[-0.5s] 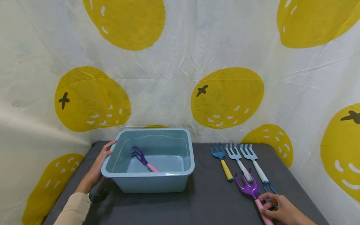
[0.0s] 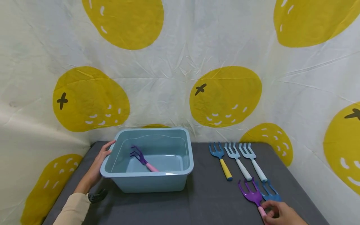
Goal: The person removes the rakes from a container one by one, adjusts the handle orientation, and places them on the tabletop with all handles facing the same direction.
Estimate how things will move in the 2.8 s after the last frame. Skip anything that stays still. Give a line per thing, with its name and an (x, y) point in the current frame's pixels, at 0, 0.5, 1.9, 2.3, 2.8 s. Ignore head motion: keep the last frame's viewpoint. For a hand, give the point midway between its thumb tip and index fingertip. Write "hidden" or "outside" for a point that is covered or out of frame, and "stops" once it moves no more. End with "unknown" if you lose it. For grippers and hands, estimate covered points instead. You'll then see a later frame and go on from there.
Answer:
right hand: (266, 216) (266, 216) (211, 142) (187, 137) (165, 147)

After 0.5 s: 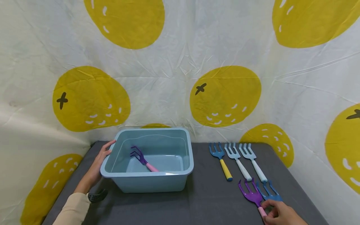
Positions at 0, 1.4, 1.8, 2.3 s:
right hand: (266, 217) (211, 143) (187, 137) (165, 147)

